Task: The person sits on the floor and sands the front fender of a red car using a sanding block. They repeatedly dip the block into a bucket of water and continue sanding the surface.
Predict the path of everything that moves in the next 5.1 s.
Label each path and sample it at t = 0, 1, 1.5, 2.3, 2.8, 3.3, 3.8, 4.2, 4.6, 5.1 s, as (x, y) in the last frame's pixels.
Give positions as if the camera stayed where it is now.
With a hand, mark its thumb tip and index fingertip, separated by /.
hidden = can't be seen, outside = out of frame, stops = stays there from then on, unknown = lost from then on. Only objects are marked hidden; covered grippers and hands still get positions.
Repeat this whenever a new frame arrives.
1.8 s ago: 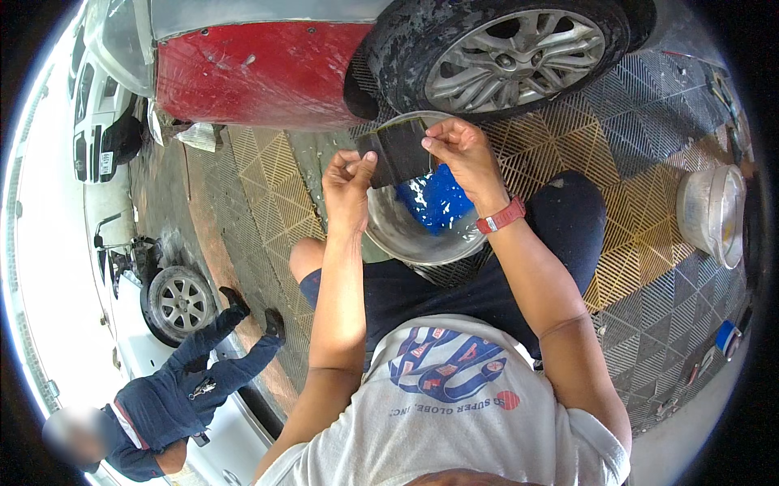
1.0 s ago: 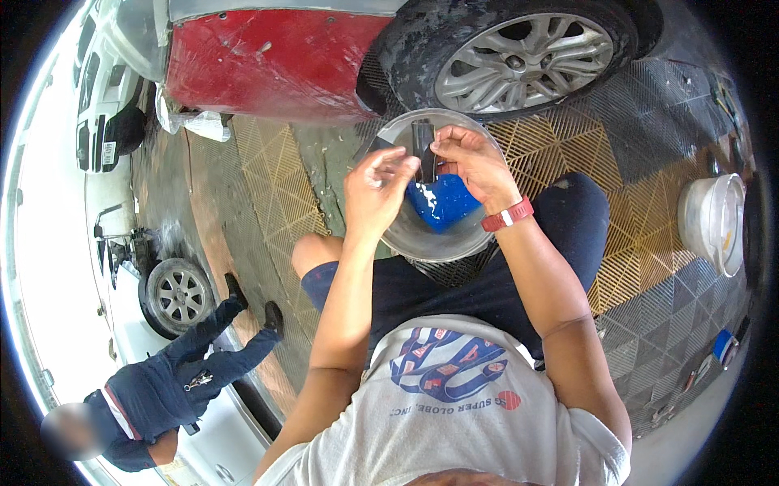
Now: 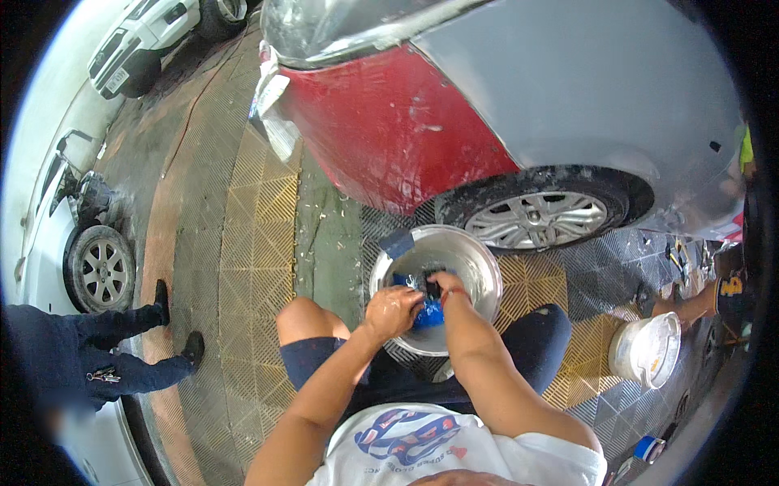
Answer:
folded black and yellow sandpaper: (431, 288) outside outside (570, 2) outside outside outside outside outside (526, 2)
left hand: (422, 307)/(418, 301) (517, 85)/(532, 38) (453, 111)/(470, 59) (427, 293)/(416, 296) stops
right hand: (427, 280)/(434, 277) (543, 18)/outside outside (588, 7)/outside (577, 3)/outside outside outside outside outside outside

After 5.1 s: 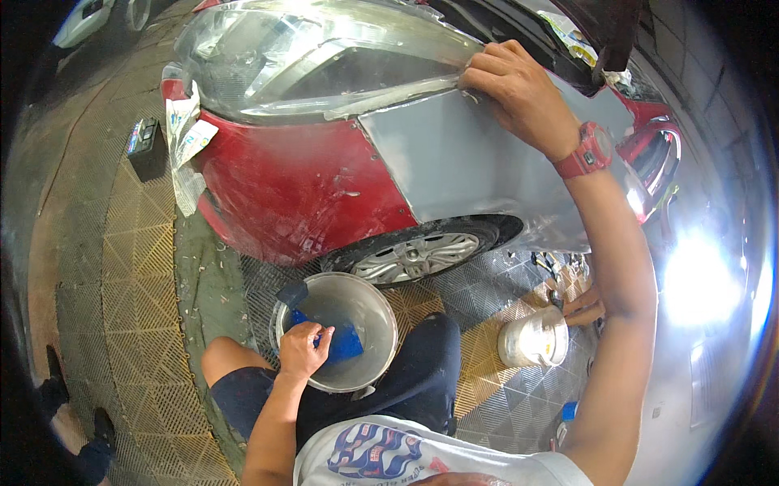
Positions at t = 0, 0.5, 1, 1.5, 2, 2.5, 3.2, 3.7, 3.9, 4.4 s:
folded black and yellow sandpaper: (475, 92) (502, 78) (464, 97) (449, 102) (410, 113) (460, 100) (387, 211) (354, 264) (503, 144) (513, 93)
left hand: (331, 330)/(320, 335) (333, 331)/(321, 336) (334, 331)/(323, 335) (332, 332)/(322, 335) (335, 331)/(325, 334) (333, 331)/(325, 333) (332, 327)/(322, 331) (324, 338)/(328, 317) (325, 339)/(328, 318) (326, 337)/(328, 324)
right hand: (486, 91)/(466, 84) (511, 80)/(492, 67) (476, 96)/(457, 85) (456, 102)/(439, 94) (420, 109)/(404, 107) (464, 107)/(455, 101) (324, 336)/(328, 329) (362, 274)/(358, 267) (488, 125)/(492, 116) (500, 71)/(505, 70)

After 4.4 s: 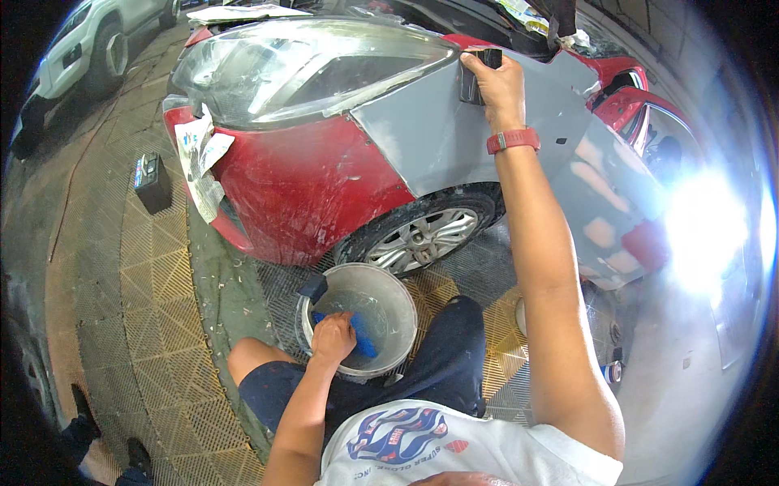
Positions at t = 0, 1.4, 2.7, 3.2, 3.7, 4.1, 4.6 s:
folded black and yellow sandpaper: (476, 73) (463, 35) (375, 252) (351, 336) (340, 276) (337, 93) (344, 113)
left hand: (348, 327)/(349, 315) (347, 328)/(346, 318) (346, 323)/(347, 311) (342, 324)/(340, 315) (342, 284)/(332, 278) (353, 107)/(329, 88) (337, 120)/(350, 97)
right hand: (460, 56)/(465, 55) (447, 39)/(455, 35) (364, 258)/(366, 251) (346, 329)/(349, 332) (373, 301)/(368, 290) (367, 325)/(367, 318) (367, 322)/(368, 314)

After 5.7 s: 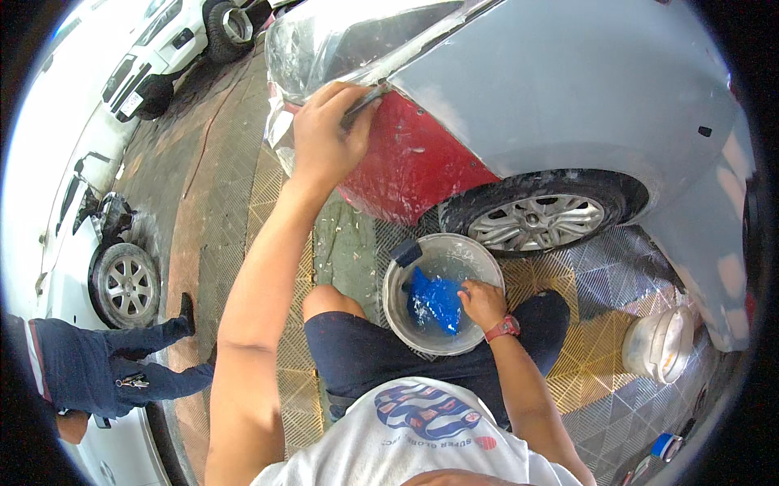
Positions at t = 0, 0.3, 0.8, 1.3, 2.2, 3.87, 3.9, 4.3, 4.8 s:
folded black and yellow sandpaper: (364, 102) (374, 84) (402, 75) (382, 86) (454, 314) (374, 101) (370, 102) (390, 100) (399, 114)
left hand: (371, 105)/(366, 94) (382, 81)/(378, 68) (394, 78)/(405, 58) (380, 91)/(387, 68) (421, 113)/(419, 62) (438, 308)/(434, 306) (437, 309)/(433, 306) (439, 302)/(434, 302) (438, 303)/(434, 302)
right hand: (460, 294)/(465, 288) (460, 293)/(465, 286) (459, 294)/(465, 287) (460, 294)/(466, 286) (455, 315)/(458, 303) (435, 71)/(407, 72) (424, 76)/(398, 79) (424, 90)/(421, 72) (424, 93)/(429, 84)

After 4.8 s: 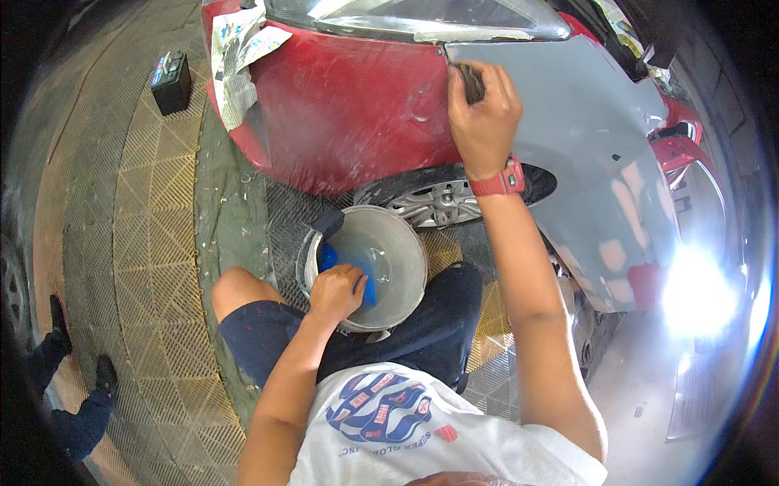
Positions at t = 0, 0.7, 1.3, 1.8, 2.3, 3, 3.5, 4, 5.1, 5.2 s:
folded black and yellow sandpaper: (470, 83) (481, 141) (347, 262) (365, 269) (392, 279) stops
dark gray sandpaper piece: (326, 221) (326, 221) (326, 221) (326, 221) (320, 225) (321, 257) (361, 243) (421, 223) hidden hidden
left hand: (364, 278)/(357, 277) (358, 280)/(355, 277) (347, 281)/(342, 279) (327, 237)/(326, 242) (314, 227)/(312, 209) (327, 243)/(331, 241) (314, 246)/(318, 244) (354, 225)/(361, 234) (463, 128)/(519, 88) (463, 131)/(519, 90)
right hand: (452, 68)/(461, 63) (465, 131)/(473, 127) (341, 242)/(353, 244) (337, 235)/(339, 233) (374, 246)/(374, 242) (324, 238)/(322, 254) (334, 262)/(337, 267) (423, 214)/(427, 209) (574, 44)/(565, 13) (569, 39)/(561, 8)

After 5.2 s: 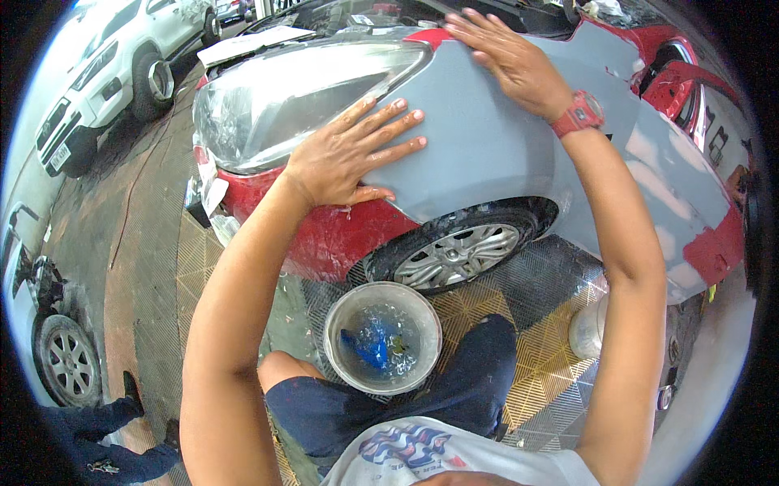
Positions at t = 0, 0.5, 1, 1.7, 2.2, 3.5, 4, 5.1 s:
dark gray sandpaper piece: hidden hidden (424, 111) (474, 48) (436, 175) (473, 262) (475, 142) (477, 65)
left hand: (392, 204)/(427, 139) (399, 197)/(428, 140) (374, 333)/(365, 311) (374, 332)/(366, 316) (434, 92)/(417, 45) (464, 203)/(454, 155) (369, 330)/(367, 315) (368, 338)/(366, 333)
right hand: (453, 52)/(425, 25) (442, 95)/(457, 45) (404, 161)/(407, 110) (441, 75)/(449, 33) (407, 239)/(410, 219) (467, 260)/(473, 252) (450, 136)/(466, 114) (450, 61)/(464, 56)

